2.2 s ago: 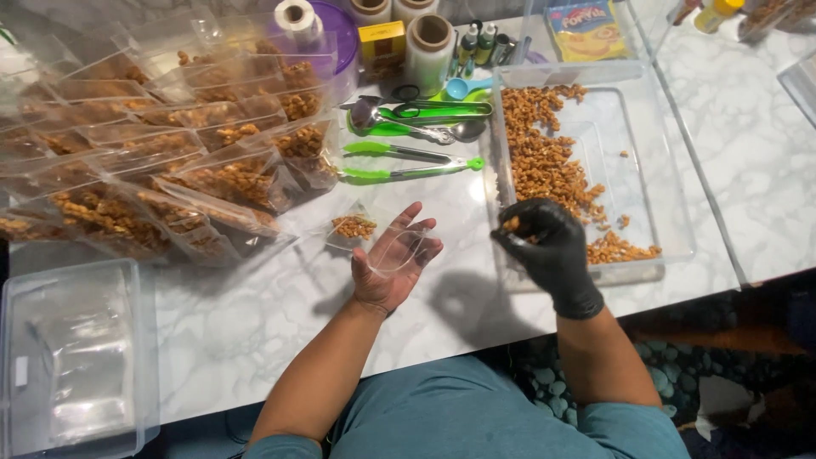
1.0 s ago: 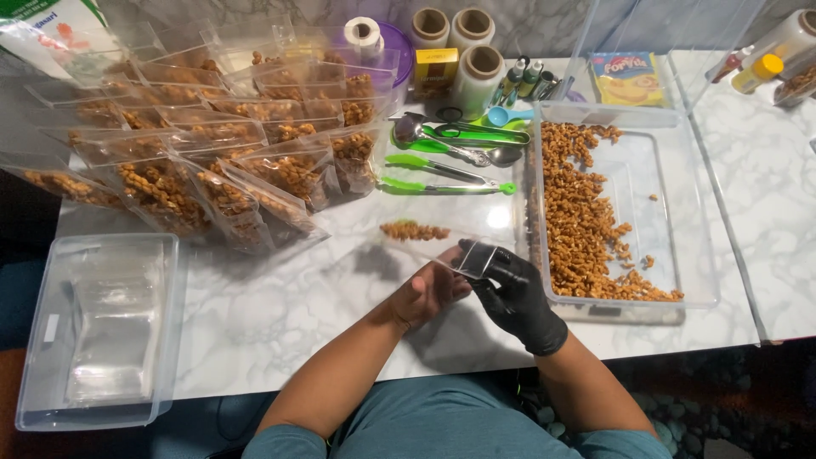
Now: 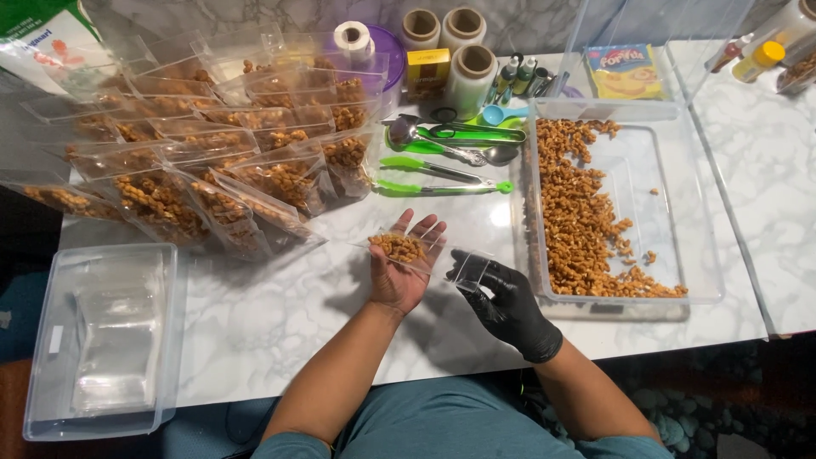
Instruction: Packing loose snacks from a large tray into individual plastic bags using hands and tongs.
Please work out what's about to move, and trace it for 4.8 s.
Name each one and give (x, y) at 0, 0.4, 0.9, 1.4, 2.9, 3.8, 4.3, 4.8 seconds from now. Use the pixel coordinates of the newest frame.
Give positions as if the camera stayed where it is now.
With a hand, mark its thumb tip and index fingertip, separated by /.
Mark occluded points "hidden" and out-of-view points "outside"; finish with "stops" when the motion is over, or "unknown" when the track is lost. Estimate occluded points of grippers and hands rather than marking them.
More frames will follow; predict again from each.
clear plastic snack bag: (426, 259) (421, 255) (414, 253) (416, 249) (411, 235) stops
left hand: (366, 251)/(409, 213) (374, 248)/(411, 215) (381, 240)/(406, 211) (396, 242)/(412, 213) (409, 259)/(436, 213) stops
right hand: (456, 282)/(450, 276) (445, 282)/(437, 274) (448, 287)/(432, 279) (432, 309)/(417, 271) (509, 255)/(496, 245) (618, 219)/(639, 207) (611, 231)/(636, 232) (555, 247)/(576, 214)

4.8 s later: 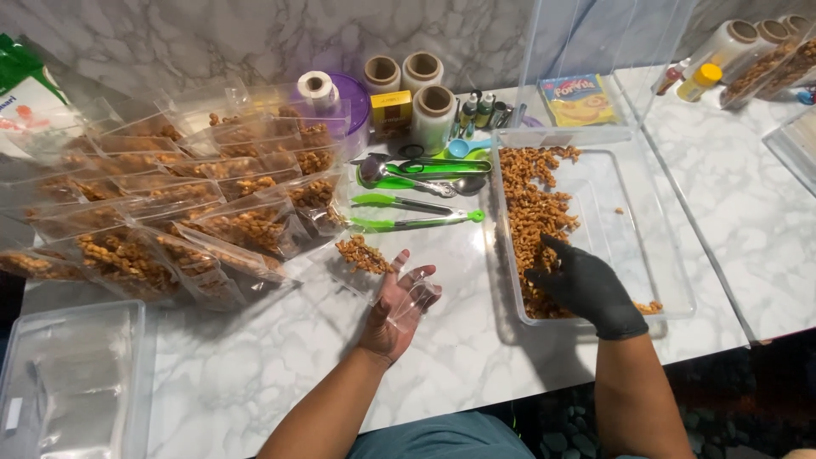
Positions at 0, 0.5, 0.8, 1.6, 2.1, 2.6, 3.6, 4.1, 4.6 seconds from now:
handful of brown snacks: hidden hidden hidden hidden hidden (559, 231) (398, 291) hidden hidden
small brown snack piece: hidden hidden hidden hidden hidden hidden (383, 352) (434, 392) (431, 381)
left hand: (383, 303)/(406, 253) (382, 302)/(405, 251) (383, 303)/(406, 251) (383, 305)/(407, 253) (383, 305)/(407, 253) (370, 300)/(400, 248) (332, 301)/(399, 254) (335, 294)/(396, 250) (339, 295)/(399, 251)
right hand: (528, 275)/(545, 241) (525, 271)/(534, 237) (516, 277)/(516, 234) (515, 271)/(522, 241) (518, 261)/(523, 239) (539, 238)/(553, 220) (415, 305)/(409, 300) (426, 339)/(419, 335) (430, 379)/(428, 374)

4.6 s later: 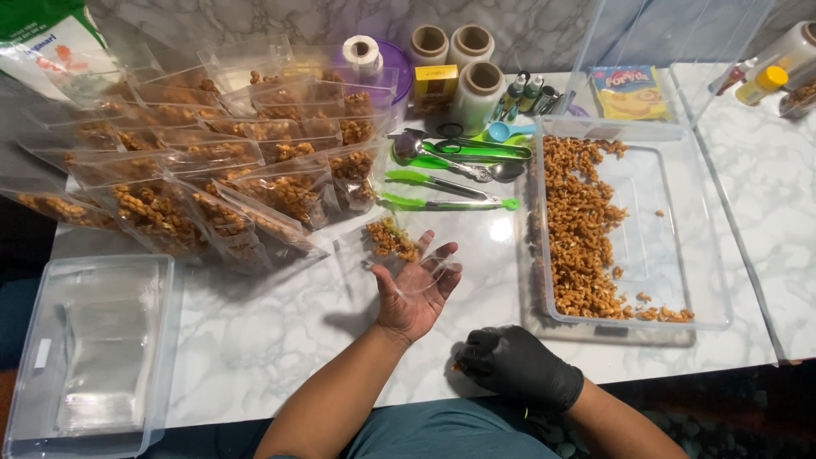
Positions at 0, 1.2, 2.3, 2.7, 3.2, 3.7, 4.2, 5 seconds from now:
clear plastic snack bag: (407, 255) (420, 252) (408, 273) stops
left hand: (374, 270)/(432, 232) (408, 294)/(449, 242) (401, 314)/(452, 240) (405, 315)/(454, 242) (415, 307)/(456, 255) (424, 304)/(456, 253) (410, 295)/(455, 252) (390, 293)/(455, 255)
right hand: (456, 363)/(454, 358) (452, 296)/(446, 264) (446, 314)/(443, 273) (452, 314)/(455, 272) (484, 310)/(479, 301) (598, 282)/(613, 279) (557, 269)/(576, 236) (574, 260)/(573, 246)

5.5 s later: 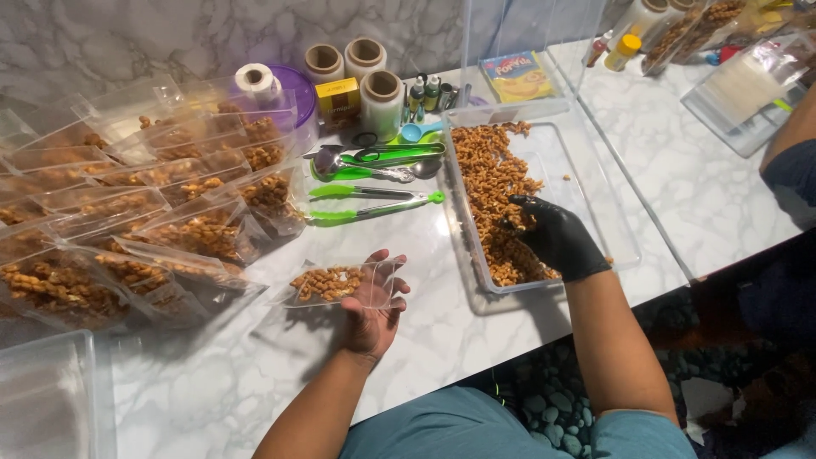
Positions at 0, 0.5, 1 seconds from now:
right hand: (507, 232)/(520, 202) (503, 228)/(525, 207) (528, 233)/(512, 199)

